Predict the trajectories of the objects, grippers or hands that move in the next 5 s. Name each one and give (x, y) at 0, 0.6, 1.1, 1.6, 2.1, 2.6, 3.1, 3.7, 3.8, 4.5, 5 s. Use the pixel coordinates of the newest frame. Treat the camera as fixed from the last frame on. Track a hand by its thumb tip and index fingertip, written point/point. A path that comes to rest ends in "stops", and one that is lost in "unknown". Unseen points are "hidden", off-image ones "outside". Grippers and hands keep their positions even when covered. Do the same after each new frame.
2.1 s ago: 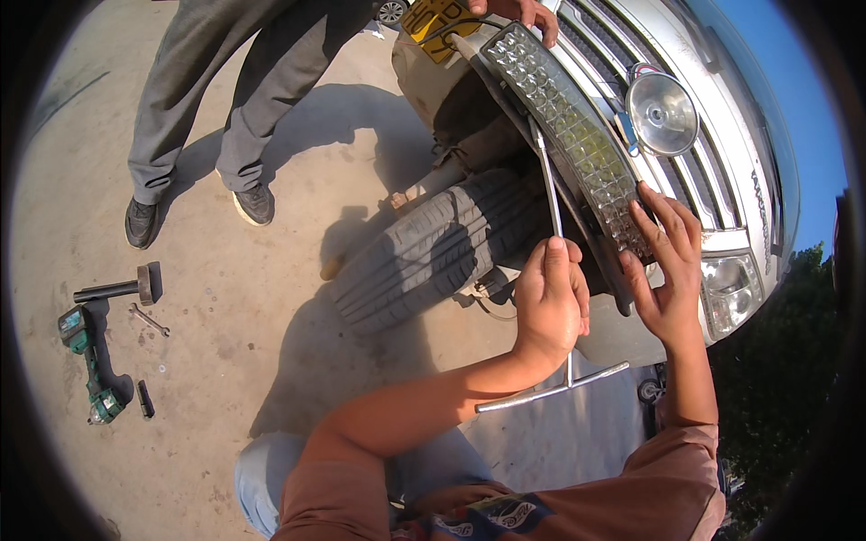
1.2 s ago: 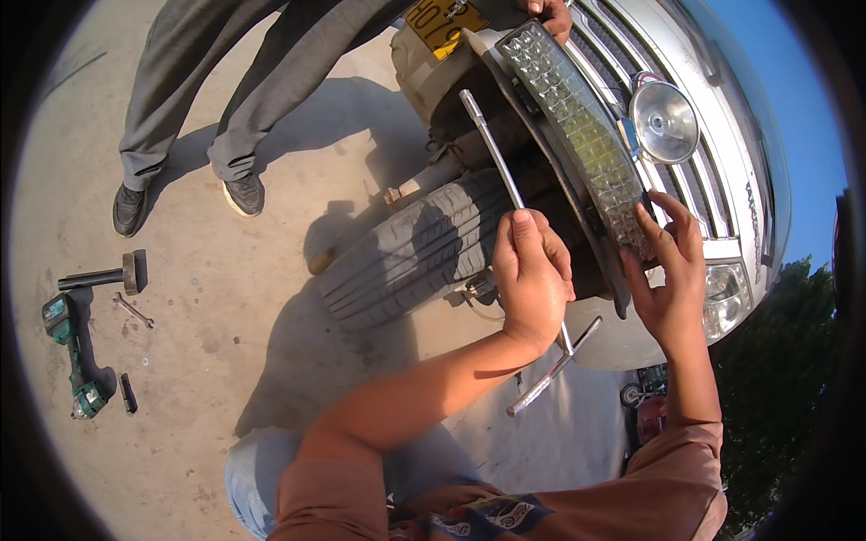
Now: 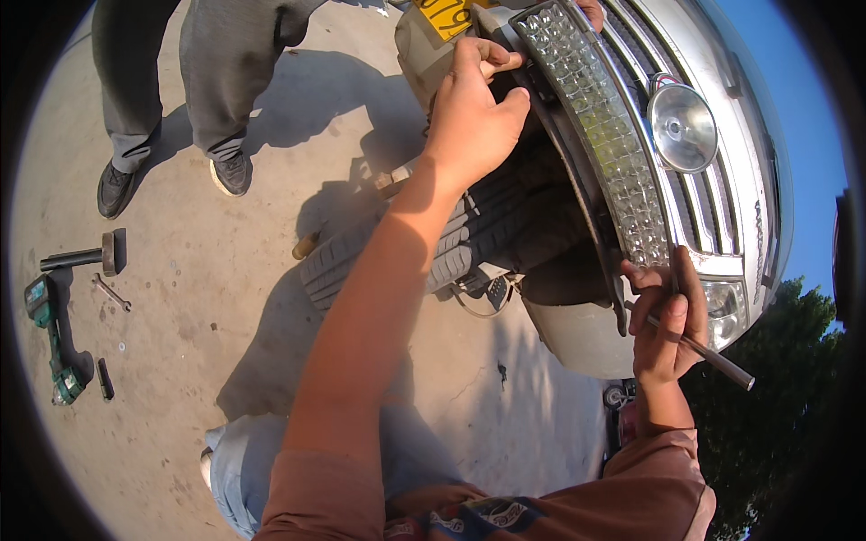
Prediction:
chrome T-handle socket wrench: (663, 318) (598, 228) (587, 230) (574, 227) (565, 227) (568, 225) (561, 222) (559, 212) (574, 222) (558, 268) (510, 137)
left hand: (521, 89)/(497, 56) (515, 97)/(499, 61) (529, 105)/(504, 71) (542, 111)/(508, 75) (539, 111)/(507, 81) (541, 108)/(511, 80) (519, 129)/(495, 122) (571, 197)/(578, 223) (577, 206)/(579, 224) (571, 261)/(563, 293) (415, 232)/(427, 222)
right hand: (680, 303)/(676, 243) (638, 354)/(633, 308) (617, 348)/(614, 308) (603, 340)/(591, 300) (585, 327)/(572, 293) (581, 321)/(571, 291) (583, 314)/(566, 288) (588, 331)/(565, 304) (553, 356)/(527, 332) (149, 350)/(146, 341) (127, 268)/(107, 257)

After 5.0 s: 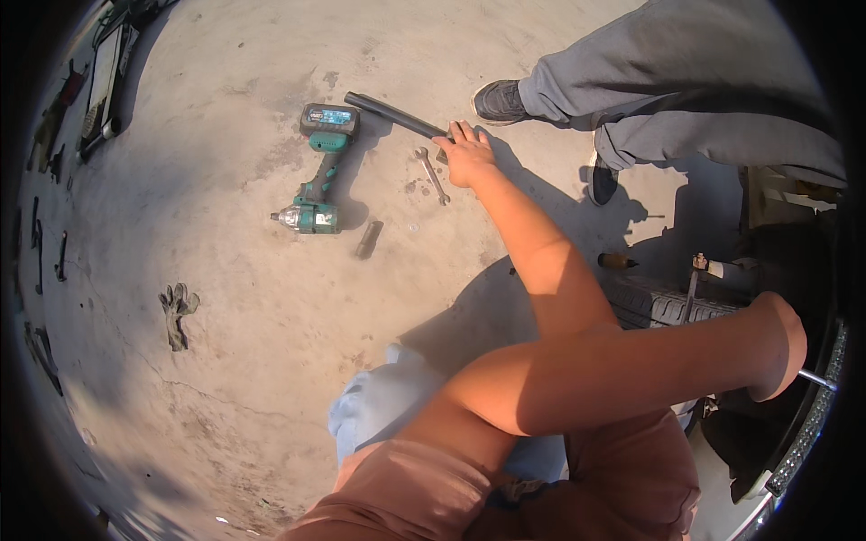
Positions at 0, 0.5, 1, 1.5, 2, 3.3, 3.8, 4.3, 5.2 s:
chrome T-handle socket wrench: (809, 376) (776, 433) (760, 454) (750, 443) (769, 438) (737, 486) (759, 462) (772, 439) (766, 443)
club hammer with black handle: (417, 126) (483, 253) (530, 309) (584, 396) (644, 511) outside outside (688, 530) (694, 532)
left hand: (752, 379)/(755, 373) (761, 441)/(748, 430) (784, 437)/(765, 455) (775, 426)/(765, 440) (782, 425)/(773, 443) (750, 481)/(740, 482) (763, 468)/(750, 473) (770, 454)/(758, 458) (768, 453)/(754, 457)
right hand: (458, 164)/(437, 138) (498, 289)/(484, 282) (504, 363)/(500, 352) (552, 440)/(554, 432) (636, 517)/(621, 498) (684, 519)/(695, 506) (699, 519)/(698, 506) (707, 506)/(706, 493) (710, 505)/(710, 495)

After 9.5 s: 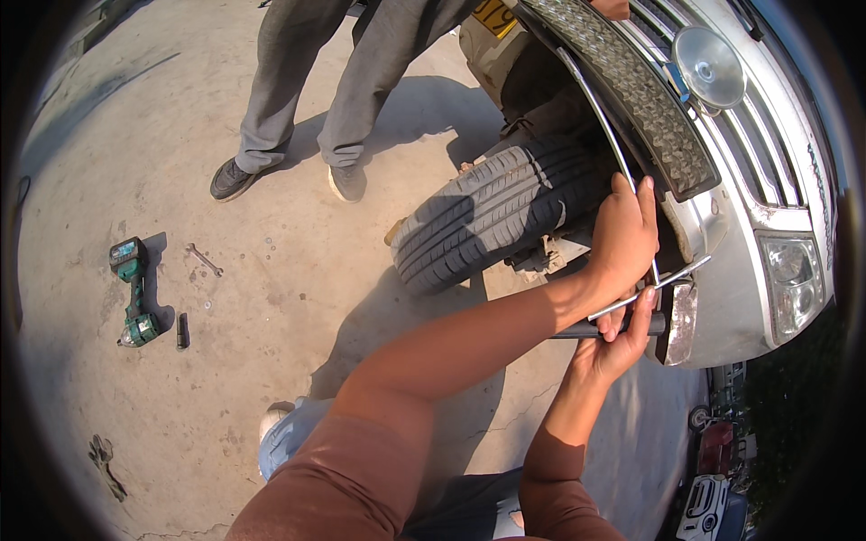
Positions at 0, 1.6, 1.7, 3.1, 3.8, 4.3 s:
chrome T-handle socket wrench: (624, 168) (623, 175) (623, 174) (631, 165) (636, 155) (643, 163)
club hammer with black handle: (644, 325) (621, 333) (619, 336) (629, 354) (635, 341) (643, 343)
left hand: (648, 179)/(639, 204) (642, 163)/(640, 200) (643, 163)/(640, 199) (652, 166)/(648, 197) stops
right hand: (653, 290)/(642, 283) (657, 307)/(633, 285) (661, 318)/(633, 293) (675, 368)/(631, 337) (668, 338)/(631, 317) (663, 310)/(633, 305)

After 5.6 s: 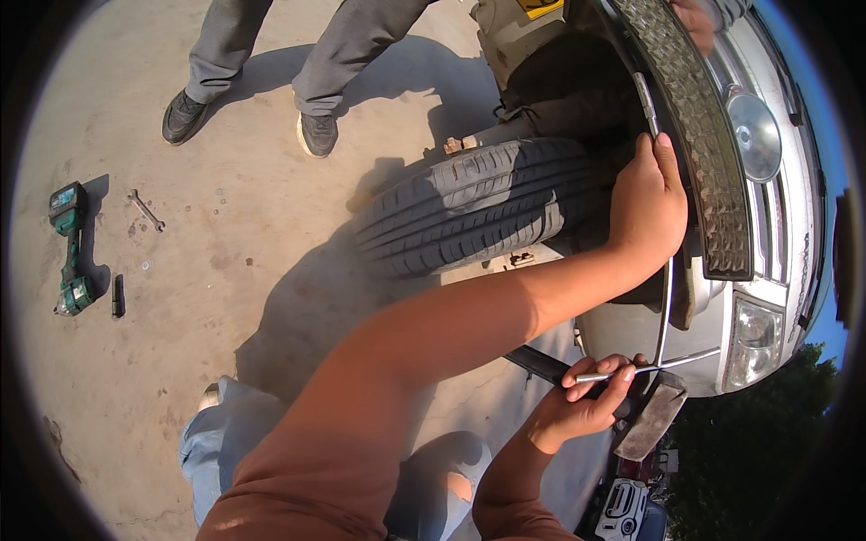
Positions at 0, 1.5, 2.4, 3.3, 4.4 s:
chrome T-handle socket wrench: (668, 230) (643, 222) (665, 218) (666, 217) (643, 212)
club hammer with black handle: (609, 398) (595, 376) (603, 377) (620, 375) (618, 382)
left hand: (661, 135)/(666, 165) (646, 134)/(651, 170) (672, 140)/(674, 168) (670, 168)/(670, 198) (655, 151)/(658, 180)
right hand: (638, 371)/(635, 345) (614, 350)/(609, 330) (632, 354)/(628, 332) (641, 350)/(635, 325) (646, 389)/(600, 363)

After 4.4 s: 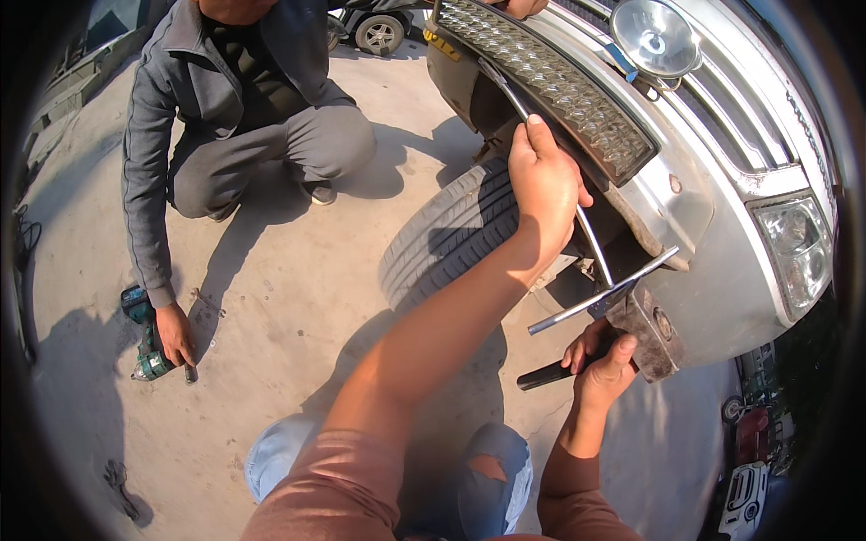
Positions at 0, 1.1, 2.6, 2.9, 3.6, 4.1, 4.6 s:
chrome T-handle socket wrench: (558, 173) (567, 175) (563, 166) (554, 198) (533, 274) (555, 250) (569, 250)
club hammer with black handle: (612, 349) (601, 341) (621, 316) (615, 322) (555, 393) (607, 355) (626, 338)
left hand: (532, 116)/(559, 138) (540, 118)/(563, 143) (540, 124)/(565, 149) (546, 157)/(571, 185) (503, 185)/(528, 220) (495, 162)/(522, 186) (508, 152)/(524, 215)
right hand: (638, 345)/(594, 336) (631, 323)/(600, 303) (613, 279)/(604, 285) (579, 287)/(583, 291) (544, 356)/(551, 336) (583, 311)/(593, 296) (600, 289)/(608, 261)

